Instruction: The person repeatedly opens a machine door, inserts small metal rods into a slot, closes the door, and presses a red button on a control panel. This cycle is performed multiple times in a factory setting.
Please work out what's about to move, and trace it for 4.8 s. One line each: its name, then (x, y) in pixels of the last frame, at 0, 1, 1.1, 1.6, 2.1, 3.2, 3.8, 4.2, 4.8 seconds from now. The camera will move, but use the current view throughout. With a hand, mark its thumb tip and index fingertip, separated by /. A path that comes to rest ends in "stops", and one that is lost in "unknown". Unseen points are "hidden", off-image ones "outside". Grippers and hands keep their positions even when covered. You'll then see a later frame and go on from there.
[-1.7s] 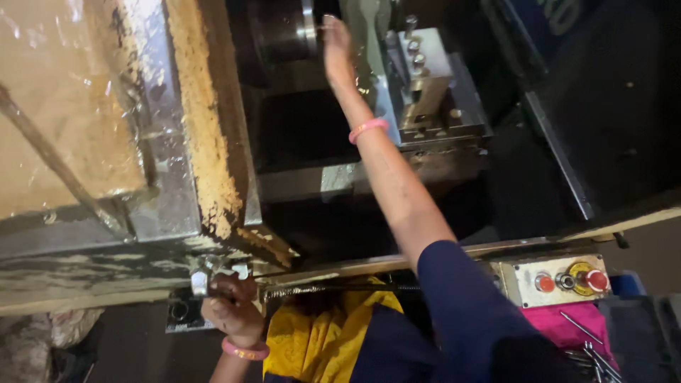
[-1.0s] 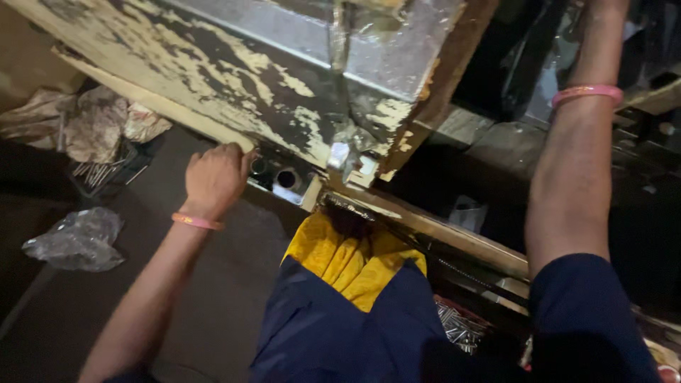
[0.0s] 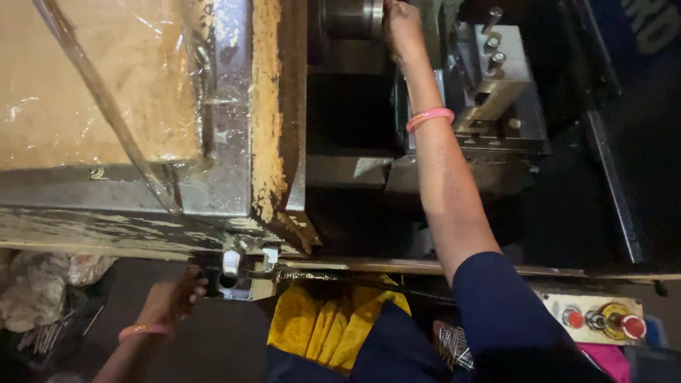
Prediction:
sliding machine door with peeling paint: (128, 176) (128, 176) (128, 176) (261, 221) (314, 234) (400, 157) stops
small metal rod: (386, 15) (405, 5) (405, 5) hidden hidden hidden hidden hidden hidden
left hand: (193, 274)/(203, 284) (246, 270)/(239, 253) (258, 273)/(251, 254) (252, 263)/(239, 256) (340, 293)/(323, 258) (422, 287)/(419, 232) (207, 150)/(195, 131) (208, 179)/(159, 138) (218, 202)/(183, 122)
right hand: outside/(386, 12) (397, 98)/(393, 100) (409, 132)/(401, 136) (662, 313)/(658, 301) outside (601, 331)/(617, 301) (652, 232)/outside (672, 243)/outside (677, 249)/outside

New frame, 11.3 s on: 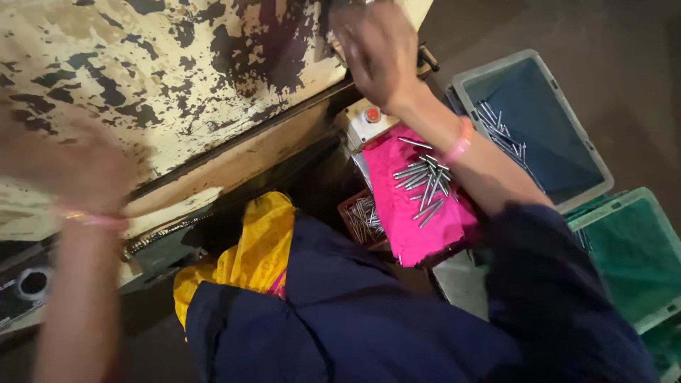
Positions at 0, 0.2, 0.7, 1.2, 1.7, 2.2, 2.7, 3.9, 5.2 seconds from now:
sliding machine door with peeling paint: (170, 85) (170, 85) (170, 85) (147, 91) outside outside outside stops
small metal rod: (415, 143) (413, 139) (410, 134) (399, 156) (321, 163) (162, 17) outside hidden hidden
left hand: (97, 110)/(33, 65) (269, 78)/(228, 31) (383, 26)/(378, 30) (379, 26)/(368, 27) (148, 128)/(159, 135) (32, 164)/(68, 183) (59, 197)/(84, 204) (82, 213)/(92, 202) (32, 294)/(30, 297)
right hand: (352, 45)/(350, 29) (390, 124)/(398, 126) (422, 142)/(422, 136) (424, 156)/(408, 146) (329, 165)/(316, 162) (161, 31)/(160, 26) outside outside outside

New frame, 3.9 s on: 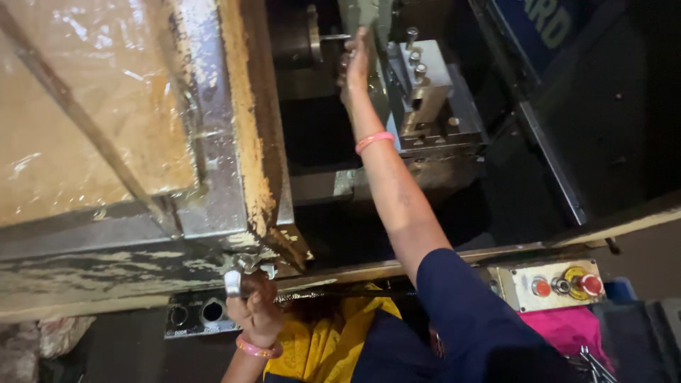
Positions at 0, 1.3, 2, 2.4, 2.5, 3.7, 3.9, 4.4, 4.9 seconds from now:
sliding machine door with peeling paint: (122, 202) (122, 202) (122, 202) (122, 202) (122, 202) (293, 210) (327, 189) (369, 179) (353, 163)
left hand: (254, 295)/(260, 280) (178, 315)/(175, 315) (183, 315)/(174, 312) (223, 303)/(205, 291) (243, 305)/(231, 288) (370, 299)/(353, 277) (439, 306)/(421, 257) (574, 277)/(557, 214) (556, 296)/(582, 239)
right hand: (358, 30)/(343, 44) (334, 33)/(329, 41) (321, 31)/(317, 44) (325, 46)/(336, 61) (330, 60)/(341, 68) (575, 307)/(568, 287) (562, 313)/(563, 286) (553, 310)/(547, 281) (570, 312)/(571, 299)

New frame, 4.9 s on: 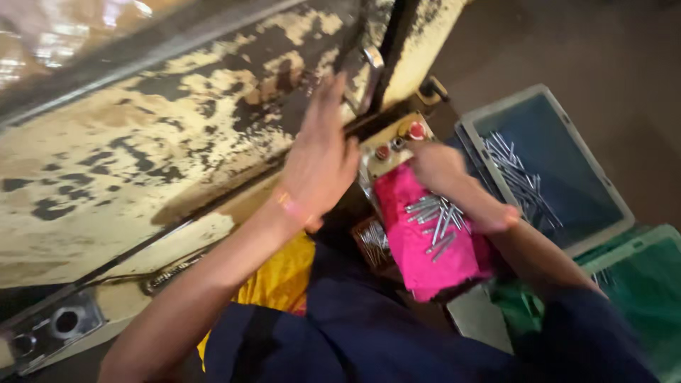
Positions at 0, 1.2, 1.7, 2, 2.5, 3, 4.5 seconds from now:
left hand: (352, 138)/(337, 72) outside outside outside outside outside outside
right hand: (416, 164)/(415, 154) (241, 26)/outside (241, 21)/outside (246, 24)/outside (242, 20)/outside (244, 22)/outside (250, 15)/outside

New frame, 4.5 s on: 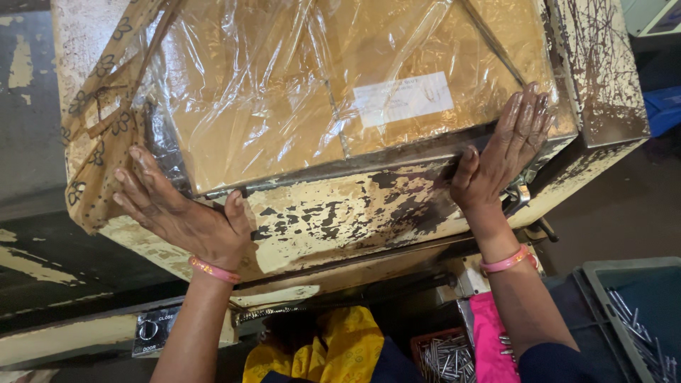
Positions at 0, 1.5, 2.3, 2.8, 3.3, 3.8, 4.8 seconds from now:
sliding machine door with peeling paint: (330, 163) (330, 163) (330, 163) (330, 163) (330, 163) (330, 163) (243, 193)

